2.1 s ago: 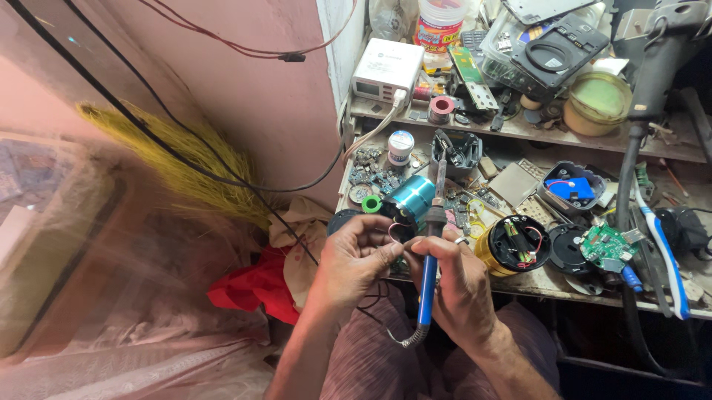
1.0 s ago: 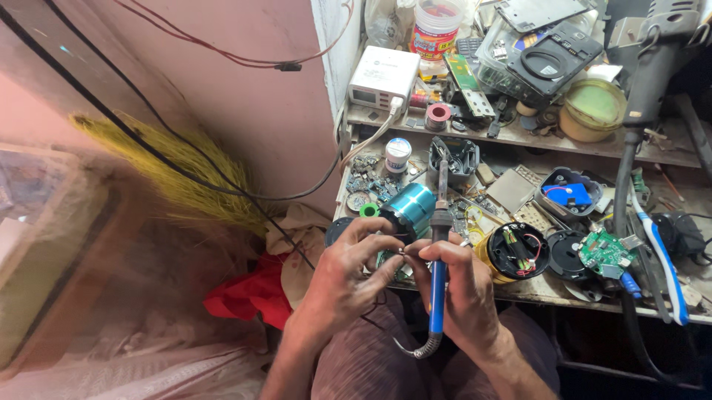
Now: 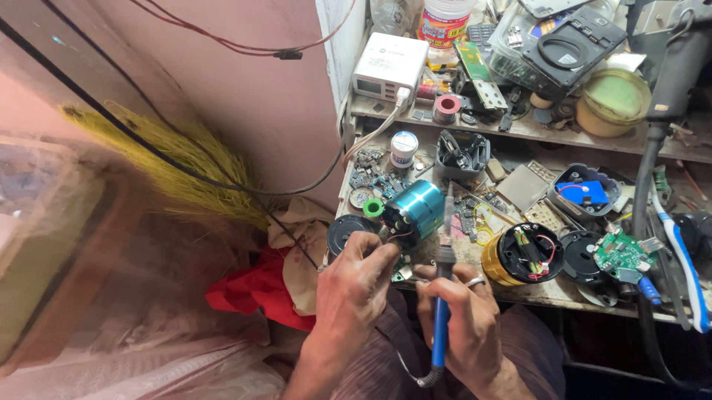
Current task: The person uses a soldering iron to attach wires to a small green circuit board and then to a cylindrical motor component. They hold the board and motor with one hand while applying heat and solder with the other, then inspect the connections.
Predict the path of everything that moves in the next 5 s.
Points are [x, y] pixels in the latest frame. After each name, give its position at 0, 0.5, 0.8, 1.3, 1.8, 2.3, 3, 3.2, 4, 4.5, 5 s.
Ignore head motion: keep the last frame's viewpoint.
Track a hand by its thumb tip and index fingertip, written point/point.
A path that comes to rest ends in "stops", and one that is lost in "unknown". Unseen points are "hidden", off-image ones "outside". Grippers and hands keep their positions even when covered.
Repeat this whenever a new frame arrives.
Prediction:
blue-handled soldering iron: [444, 276] [431, 277] [477, 311] [475, 355] [480, 342] [476, 333] [473, 329] stops
small green circuit board: [402, 270] [400, 273] [395, 275] [390, 277] stops
teal metal cylinder with wires: [415, 212] [412, 212] [415, 212] [422, 229] stops
left hand: [396, 265]/[396, 248] [393, 260]/[391, 250] [390, 271]/[391, 255] [377, 280]/[389, 258] [373, 282]/[389, 257] stops
right hand: [420, 290]/[435, 284] [407, 294]/[421, 288] [430, 327]/[462, 320] [489, 384]/[488, 339] [478, 345]/[479, 327] [468, 333]/[467, 313] [463, 329]/[462, 307] [462, 326]/[462, 306] [459, 328]/[457, 305] stops

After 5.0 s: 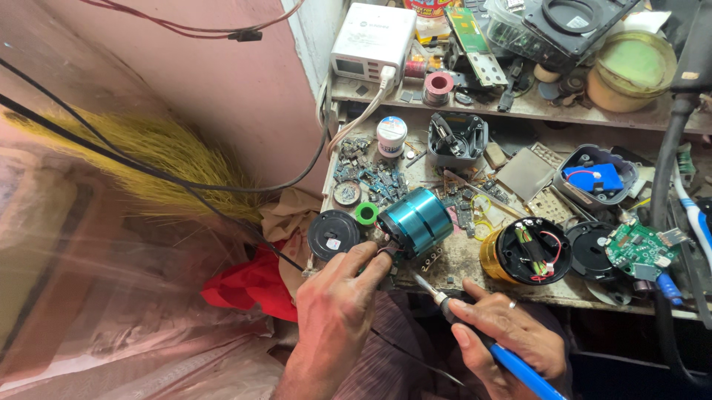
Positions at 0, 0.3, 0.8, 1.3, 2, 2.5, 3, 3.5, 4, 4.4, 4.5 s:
right hand: [456, 326]/[455, 302] [455, 325]/[453, 302] [462, 326]/[458, 303] [457, 328]/[453, 302] [455, 327]/[450, 304] [462, 325]/[457, 302] [456, 328]/[451, 305] [463, 325]/[456, 301] [462, 325]/[457, 302] [465, 328]/[461, 304] [472, 329]/[469, 307]

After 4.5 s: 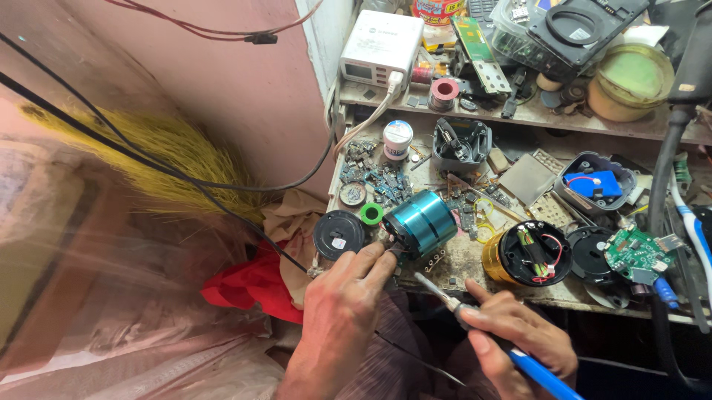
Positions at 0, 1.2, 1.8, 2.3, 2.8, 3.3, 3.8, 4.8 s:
blue-handled soldering iron: [482, 330] [461, 302] [421, 295] [425, 291] [428, 288] [416, 287] [423, 299] [466, 342]
small green circuit board: [392, 282] [393, 268] [392, 267] [391, 274] [386, 268] stops
left hand: [372, 288]/[391, 255] [385, 259]/[378, 253] [384, 257]/[377, 254] [371, 286]/[392, 260] [366, 266]/[381, 248] [366, 264]/[375, 250] [374, 258]/[381, 242] [378, 248]/[374, 228]
right hand: [472, 331]/[470, 309] [430, 307]/[439, 292] [382, 298]/[404, 291] [377, 301]/[409, 285] [387, 291]/[408, 283] [386, 293]/[399, 284] [390, 302]/[403, 297] [464, 361]/[469, 320]

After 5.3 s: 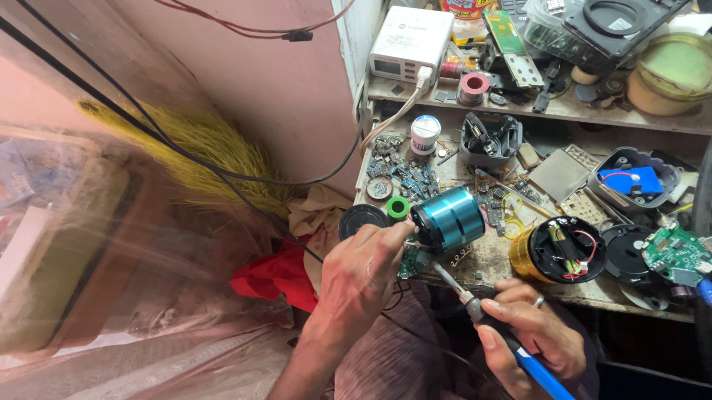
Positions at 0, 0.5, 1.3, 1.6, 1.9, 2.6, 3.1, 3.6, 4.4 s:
blue-handled soldering iron: [489, 326] [481, 315] [482, 313] stops
left hand: [403, 249]/[408, 221] [407, 250]/[403, 224] [408, 250]/[401, 226] [408, 250]/[400, 226] [405, 250]/[401, 224] [399, 262]/[405, 228] stops
right hand: [482, 327]/[490, 300] [469, 324]/[475, 293] [469, 321]/[474, 289] [470, 320]/[475, 288] [467, 318]/[472, 288] [465, 318]/[469, 288] [462, 317]/[463, 286] [463, 312]/[465, 281] [471, 314]/[469, 284]

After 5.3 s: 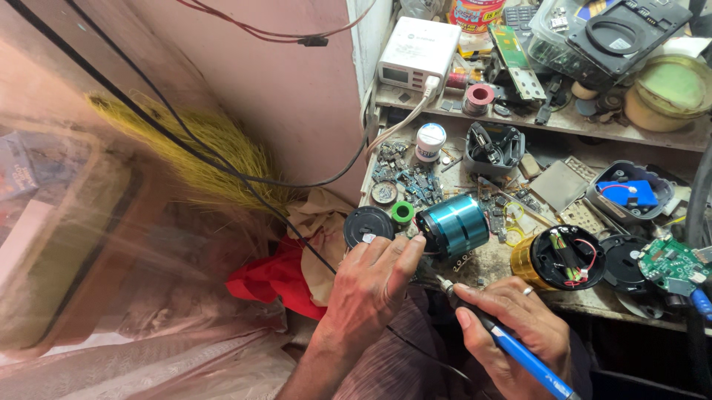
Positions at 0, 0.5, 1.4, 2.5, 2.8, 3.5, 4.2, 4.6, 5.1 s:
blue-handled soldering iron: [476, 314] [490, 314] [494, 322] [481, 284] [458, 296] [480, 327] [500, 341] [499, 332] [497, 331]
small green circuit board: [414, 273] [414, 273] [410, 263] [429, 275] [429, 278] stops
left hand: [407, 269]/[418, 236] [408, 268]/[416, 232] [397, 254]/[410, 226] [415, 269]/[409, 244] [419, 267]/[419, 247] [417, 265]/[416, 248] [417, 266]/[415, 252] stops
right hand: [461, 314]/[463, 285] [480, 316]/[480, 289] [461, 346]/[476, 324] [457, 288]/[458, 271] [419, 306]/[439, 288] [447, 344]/[461, 321] [500, 347]/[503, 321] [497, 341]/[495, 314] [493, 339]/[491, 312]

